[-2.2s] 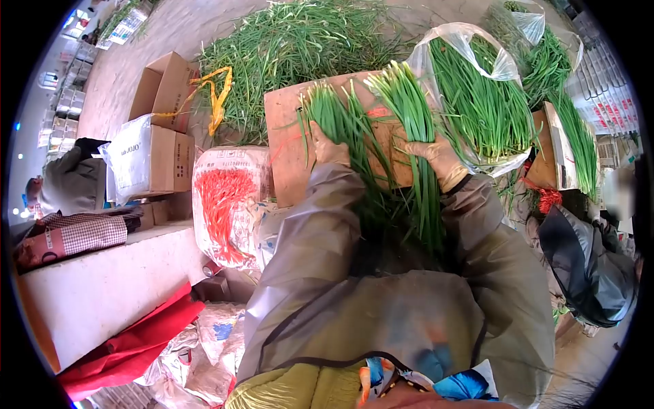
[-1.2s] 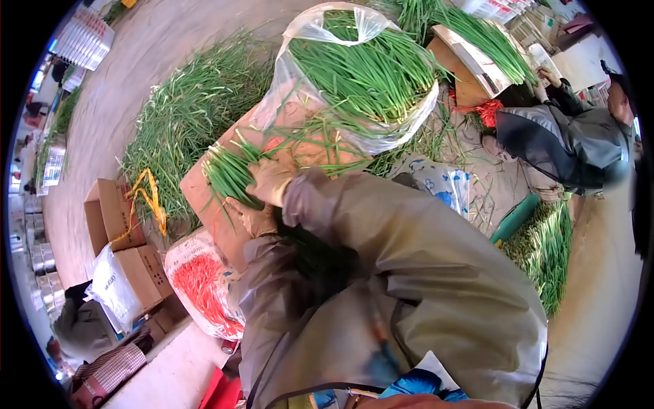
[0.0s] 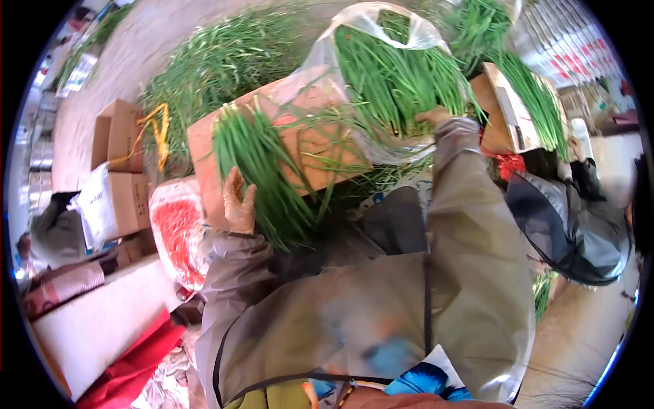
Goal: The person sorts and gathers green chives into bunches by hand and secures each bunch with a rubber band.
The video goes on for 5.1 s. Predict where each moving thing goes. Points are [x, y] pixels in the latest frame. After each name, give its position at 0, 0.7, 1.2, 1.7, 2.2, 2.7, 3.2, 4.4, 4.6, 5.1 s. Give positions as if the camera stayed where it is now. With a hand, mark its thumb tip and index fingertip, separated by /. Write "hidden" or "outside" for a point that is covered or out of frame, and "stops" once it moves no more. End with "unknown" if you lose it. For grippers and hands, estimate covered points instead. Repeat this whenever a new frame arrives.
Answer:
bunch of green chives: hidden [418, 79] [403, 87] [492, 66] [424, 96] [354, 292] [298, 175] [304, 195] [290, 254] [252, 286]
left hand: [254, 188]/[234, 170] [356, 156]/[354, 135] [405, 127]/[408, 126] [400, 129]/[397, 128] [416, 321]/[468, 300] [330, 327]/[353, 303] [310, 166]/[323, 151] [327, 243]/[336, 225] [291, 311]/[304, 284] [263, 340]/[271, 297]
right hand: [416, 120]/[425, 116] [435, 101]/[436, 96] [406, 123]/[407, 119] [511, 149]/[499, 123] [448, 205]/[435, 155] [397, 293]/[361, 268] [321, 256]/[342, 192] [334, 205]/[313, 190] [369, 144]/[330, 137] [283, 259]/[282, 239]

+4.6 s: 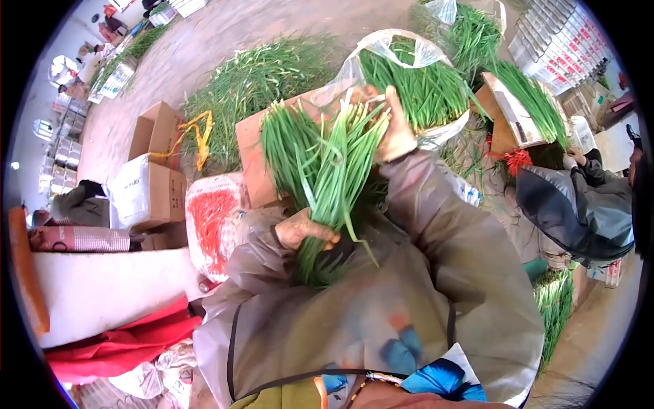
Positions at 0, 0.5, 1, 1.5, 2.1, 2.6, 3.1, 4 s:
bunch of green chives: [335, 184] [296, 220] [305, 226] [304, 234] [304, 243] [298, 249] [307, 256] [314, 257]
left hand: [332, 237]/[344, 220] [299, 276]/[311, 241] [310, 282]/[307, 248] [301, 286]/[285, 251] [298, 293]/[286, 255] [259, 274]/[268, 246] [268, 264]/[286, 247] [275, 268]/[294, 249]
right hand: [392, 89]/[367, 89] [330, 183]/[329, 173] [339, 187]/[338, 183] [351, 180]/[353, 152] [415, 145]/[419, 142] [413, 156]/[413, 151] [311, 201]/[312, 202] [319, 236]/[326, 238]

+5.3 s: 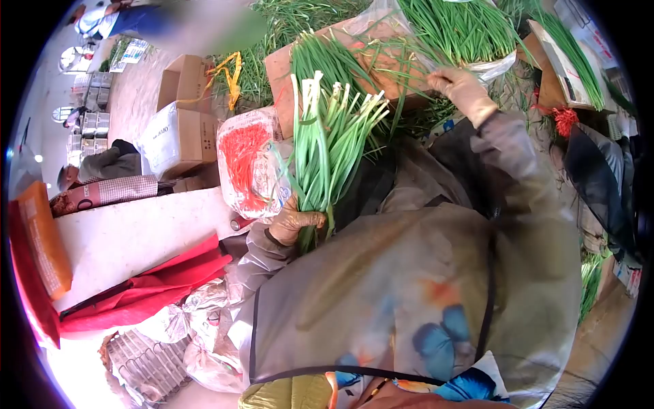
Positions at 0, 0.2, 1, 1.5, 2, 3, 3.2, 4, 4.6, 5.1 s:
bunch of green chives: [327, 158] [331, 153] [334, 154] [319, 157] [321, 155] [320, 154] [313, 156] [325, 106] [468, 79] [463, 113]
left hand: [324, 219]/[325, 195] [335, 209]/[334, 190] [340, 209]/[341, 189] [310, 207]/[339, 198] [315, 205]/[351, 189] [330, 215]/[345, 188] [318, 211]/[335, 187] [348, 151]/[333, 126] [268, 138]/[258, 123] [370, 80]/[366, 78]
right hand: [428, 80]/[429, 76] [363, 121]/[362, 107] [331, 68]/[324, 70] [342, 107]/[347, 90] [342, 124]/[346, 124] [329, 153]/[329, 146] [427, 135]/[427, 133] [314, 147]/[316, 122] [483, 98]/[440, 82] [477, 150]/[451, 137]

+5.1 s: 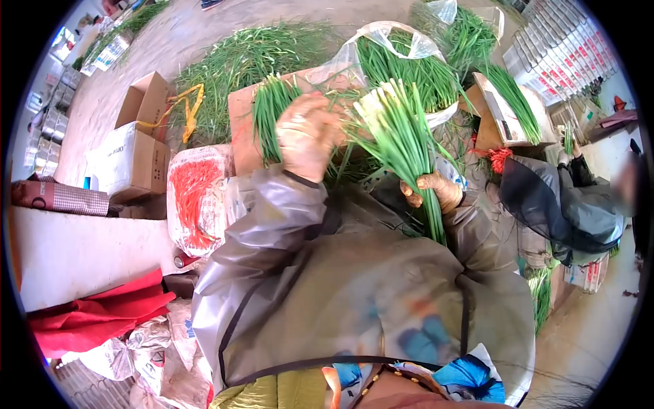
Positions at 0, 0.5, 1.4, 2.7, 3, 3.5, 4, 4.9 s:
bunch of green chives: [411, 153] [418, 159] [422, 172] [362, 172] [357, 175] [353, 166] [344, 166] [347, 173]
left hand: [337, 124]/[335, 121] [346, 166]/[332, 131] [347, 193]/[334, 149] [327, 148]/[341, 132] [330, 141]/[347, 127] [313, 132]/[332, 123] [308, 129]/[337, 123] [310, 141]/[327, 134]
right hand: [422, 182]/[399, 174] [437, 184]/[402, 172] [435, 199]/[417, 193] [372, 153]/[366, 152] [361, 164]/[355, 166] [341, 141]/[322, 118] [327, 106]/[328, 105] [337, 130]/[341, 133]

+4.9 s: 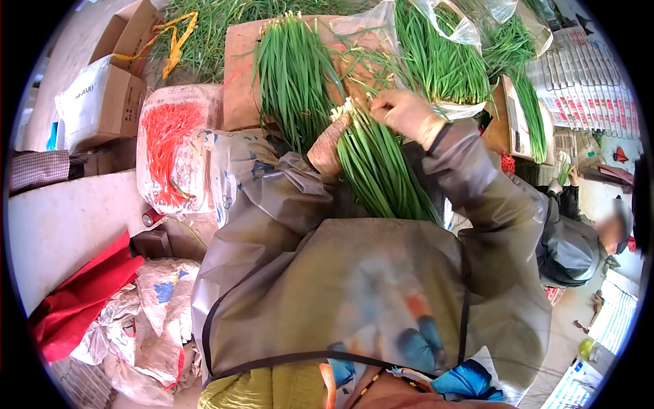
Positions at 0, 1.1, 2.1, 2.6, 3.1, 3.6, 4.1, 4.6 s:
bunch of green chives: [378, 166] [377, 186] [348, 145] [425, 154] [367, 133] [360, 141] [363, 147] [352, 154]
left hand: [341, 114]/[362, 109] [372, 151]/[387, 144] [156, 186]/[149, 153] [458, 242]/[452, 240] [426, 206]/[426, 204] [408, 220]/[406, 216] [415, 228]/[413, 220] [410, 223]/[407, 220]
right hand: [376, 108]/[378, 111] [336, 111]/[336, 107] [461, 111]/[457, 105] [495, 114]/[492, 103] [400, 144]/[408, 135] [412, 141]/[401, 132] [455, 143]/[446, 138] [501, 159]/[499, 150]

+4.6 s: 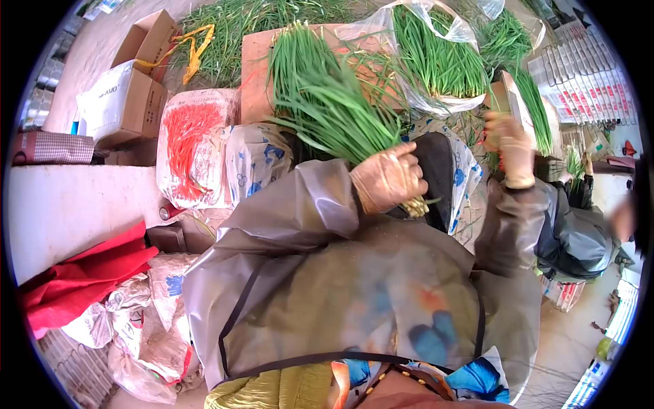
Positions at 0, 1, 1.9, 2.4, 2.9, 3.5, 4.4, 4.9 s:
bunch of green chives: [353, 128] [361, 120] [379, 71] [389, 74] [337, 45] [299, 48] stops
left hand: [410, 189]/[408, 187] [425, 190]/[432, 178] [291, 75]/[289, 70] [284, 56]/[285, 53] [216, 41]/[205, 35] [283, 52]/[269, 52] [313, 57]/[273, 50] [309, 56]/[272, 50]
right hand: [494, 129]/[490, 122] [506, 127]/[501, 125] [371, 77]/[372, 72] [382, 78]/[379, 77] [324, 51]/[326, 48] [291, 57]/[321, 36] [294, 13]/[300, 15] [278, 24]/[281, 22]

